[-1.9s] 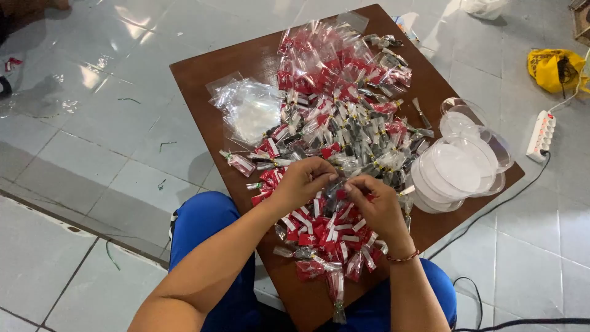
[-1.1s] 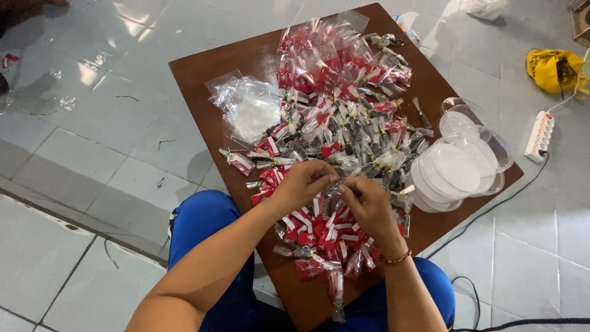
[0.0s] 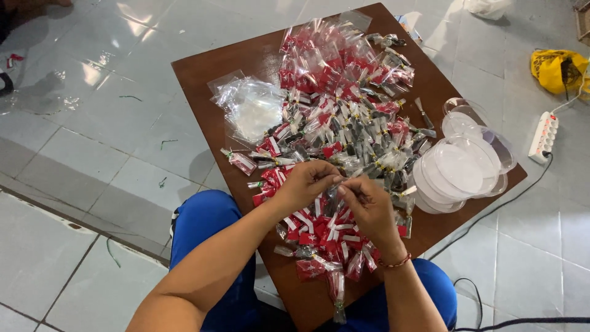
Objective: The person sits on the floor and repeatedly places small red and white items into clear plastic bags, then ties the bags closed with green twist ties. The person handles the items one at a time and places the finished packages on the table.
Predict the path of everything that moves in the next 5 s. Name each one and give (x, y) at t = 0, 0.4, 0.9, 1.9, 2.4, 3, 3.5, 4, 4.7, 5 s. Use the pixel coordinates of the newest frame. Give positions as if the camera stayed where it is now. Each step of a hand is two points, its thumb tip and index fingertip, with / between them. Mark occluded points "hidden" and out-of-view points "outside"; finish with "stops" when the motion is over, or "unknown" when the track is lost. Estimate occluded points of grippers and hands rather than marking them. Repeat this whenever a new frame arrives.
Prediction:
right hand: (339, 186)/(339, 187) (343, 182)/(340, 186) (349, 181)/(344, 178) (348, 179)/(346, 181) (349, 181)/(345, 189) (347, 179)/(343, 187) (350, 176)/(348, 180) (347, 180)/(349, 177) (349, 178)/(349, 174) (347, 179)/(350, 171)

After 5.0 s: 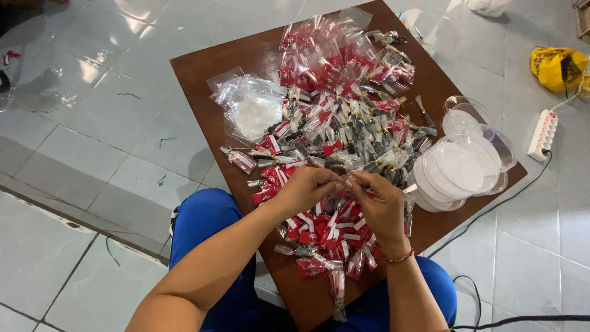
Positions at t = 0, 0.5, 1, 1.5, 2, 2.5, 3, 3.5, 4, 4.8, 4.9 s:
small clear plastic bag: (340, 191) (336, 192) (338, 189) (335, 186) (334, 184) (334, 183) (321, 164) (323, 155) (330, 158) (345, 169) (346, 170)
small red and white tag: hidden hidden hidden hidden hidden hidden hidden (349, 186) (358, 183) (376, 162) (375, 164)
left hand: (337, 186)/(342, 187) (335, 184)/(338, 180) (334, 182)/(337, 176) (328, 179)/(330, 174) (328, 179)/(335, 171) (335, 194)/(342, 175) (321, 162)/(322, 150) (320, 154)/(319, 143) (326, 159)/(325, 148) (337, 175)/(338, 159) (339, 176)/(342, 161)
right hand: (347, 178)/(351, 170) (346, 180)/(349, 177) (349, 181)/(347, 178) (346, 178)/(345, 177) (341, 185)/(340, 179) (335, 197)/(331, 179) (338, 203)/(349, 180) (357, 179)/(357, 175) (340, 195)/(361, 177) (392, 167)/(389, 162) (393, 169)/(391, 165)

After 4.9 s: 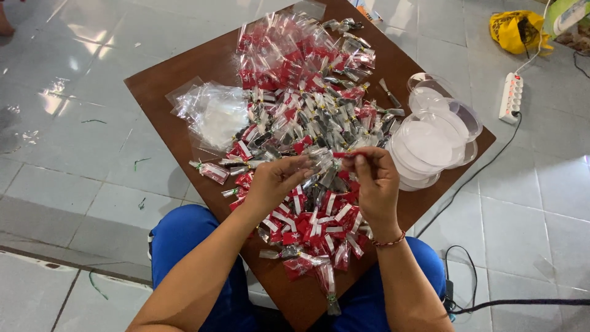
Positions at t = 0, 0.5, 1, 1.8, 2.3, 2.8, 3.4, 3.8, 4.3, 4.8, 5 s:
small clear plastic bag: (315, 165) (315, 171) (317, 167) (322, 170) (323, 172) (321, 170) (306, 155) (307, 158) (313, 163) (321, 172) (324, 175)
small red and white tag: (342, 155) (321, 166) (317, 177) (324, 171) (325, 180) (317, 173) (302, 156) (304, 159) (309, 163) (317, 173) (320, 178)
small red and white tag: hidden hidden hidden hidden hidden hidden (333, 189) (334, 168) (339, 153) (328, 162) (325, 166)
left hand: (310, 172)/(310, 156) (311, 176)/(312, 161) (311, 172)/(316, 156) (319, 184)/(319, 168) (317, 180)/(319, 168) (311, 171)/(313, 160) (295, 155)/(297, 145) (298, 157)/(300, 146) (303, 163)/(305, 152) (312, 172)/(314, 159) (315, 176)/(317, 163)
right hand: (360, 157)/(358, 153) (335, 166)/(334, 162) (321, 178)/(329, 179) (327, 173)/(330, 175) (335, 171)/(325, 174) (335, 174)/(326, 171) (326, 201)/(327, 190) (340, 169)/(339, 169) (348, 160)/(354, 154) (338, 168)/(348, 155) (336, 171)/(346, 159)

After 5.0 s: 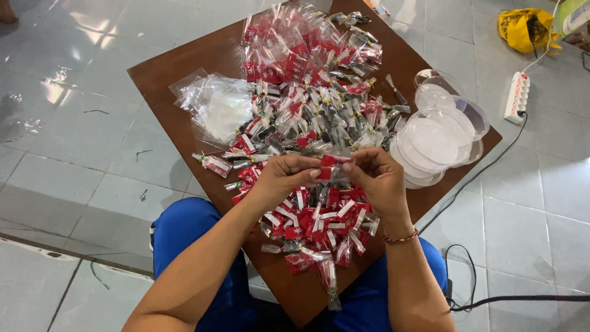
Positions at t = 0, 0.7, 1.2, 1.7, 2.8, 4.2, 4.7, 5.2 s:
small clear plastic bag: (328, 171) (329, 178) (330, 181) (329, 182) (305, 157) (326, 172) (329, 177) (331, 182)
small red and white tag: (324, 173) (326, 185) (328, 188) (328, 190) (308, 161) (323, 179) (325, 185) (327, 188)
small red and white tag: (330, 161) (322, 173) (318, 177) (320, 180) (304, 152) (315, 172) (319, 175) (321, 179)
small red and white tag: hidden hidden hidden hidden (333, 178) (336, 162) (332, 165) (325, 171)
left hand: (319, 172)/(322, 159) (322, 184)/(326, 173) (322, 186)/(327, 178) (322, 186)/(325, 174) (300, 157)/(299, 149) (315, 174)/(318, 164) (320, 182)/(325, 167) (325, 180)/(329, 171)
right hand: (341, 167)/(352, 155) (334, 183)/(338, 171) (328, 188)/(332, 179) (329, 181)/(327, 180) (341, 173)/(341, 171) (344, 163)/(357, 152) (340, 168)/(345, 153) (330, 174)/(337, 164)

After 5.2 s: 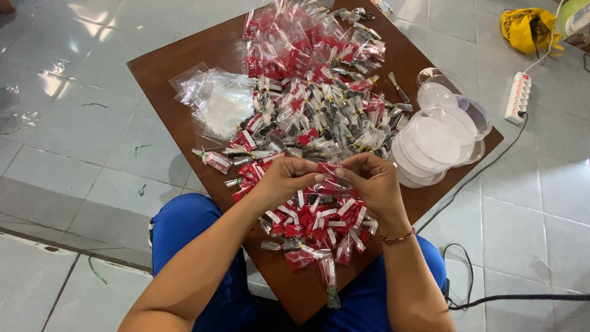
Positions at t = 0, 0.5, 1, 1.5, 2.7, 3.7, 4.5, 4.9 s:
small clear plastic bag: (333, 179) (332, 178) (328, 177) (328, 176) (321, 183) (316, 177) (320, 184) (320, 185)
small red and white tag: (328, 185) (329, 185) (325, 184) (326, 183) (321, 192) (320, 190) (320, 192) (318, 195)
small red and white tag: (323, 176) (322, 176) (319, 176) (320, 175) (318, 188) (317, 182) (319, 187) (320, 187)
small red and white tag: (326, 168) (320, 167) (318, 166) (318, 167) (320, 181) (316, 174) (322, 182) (323, 179)
left hand: (327, 178)/(331, 168) (324, 178)/(328, 173) (330, 176)/(333, 171) (323, 179)/(327, 170) (323, 173)/(324, 167) (319, 187)/(316, 161) (324, 181)/(326, 173) (315, 172)/(318, 164)
right hand: (332, 171)/(338, 162) (330, 175)/(332, 167) (338, 184)/(337, 169) (335, 176)/(332, 167) (328, 177)/(332, 151) (332, 168)/(331, 163) (327, 179)/(328, 174) (333, 175)/(332, 170)

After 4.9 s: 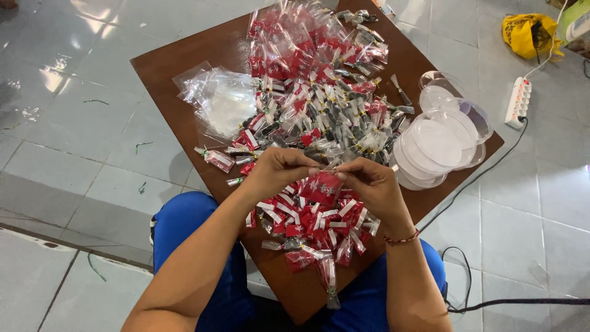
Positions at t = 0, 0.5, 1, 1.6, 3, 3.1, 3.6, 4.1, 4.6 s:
small clear plastic bag: (323, 185) (330, 172) (302, 109) (296, 48) (288, 51) stops
small red and white tag: (320, 196) (326, 183) (305, 120) hidden hidden hidden hidden hidden hidden
small red and white tag: (322, 187) (329, 175) (303, 112) hidden hidden hidden hidden hidden hidden
small red and white tag: (325, 179) (331, 167) (301, 103) hidden hidden hidden hidden hidden hidden
small clear plastic bag: hidden hidden hidden (234, 102) (227, 107) (227, 106) (232, 99) (318, 198) (308, 190)
left hand: (317, 172)/(320, 165) (316, 174)/(317, 166) (294, 119)/(287, 115) (303, 62)/(300, 62) (226, 101)/(222, 100) (228, 100)/(225, 99) (225, 82)/(230, 74) (316, 185)/(323, 180) (312, 168)/(314, 171)
right hand: (335, 176)/(334, 170) (347, 164)/(349, 159) (361, 155)/(360, 150) (344, 160)/(341, 156) (338, 166)/(334, 162) (337, 166)/(333, 162) (335, 166)/(330, 161) (322, 171)/(322, 162) (321, 168)/(319, 177)

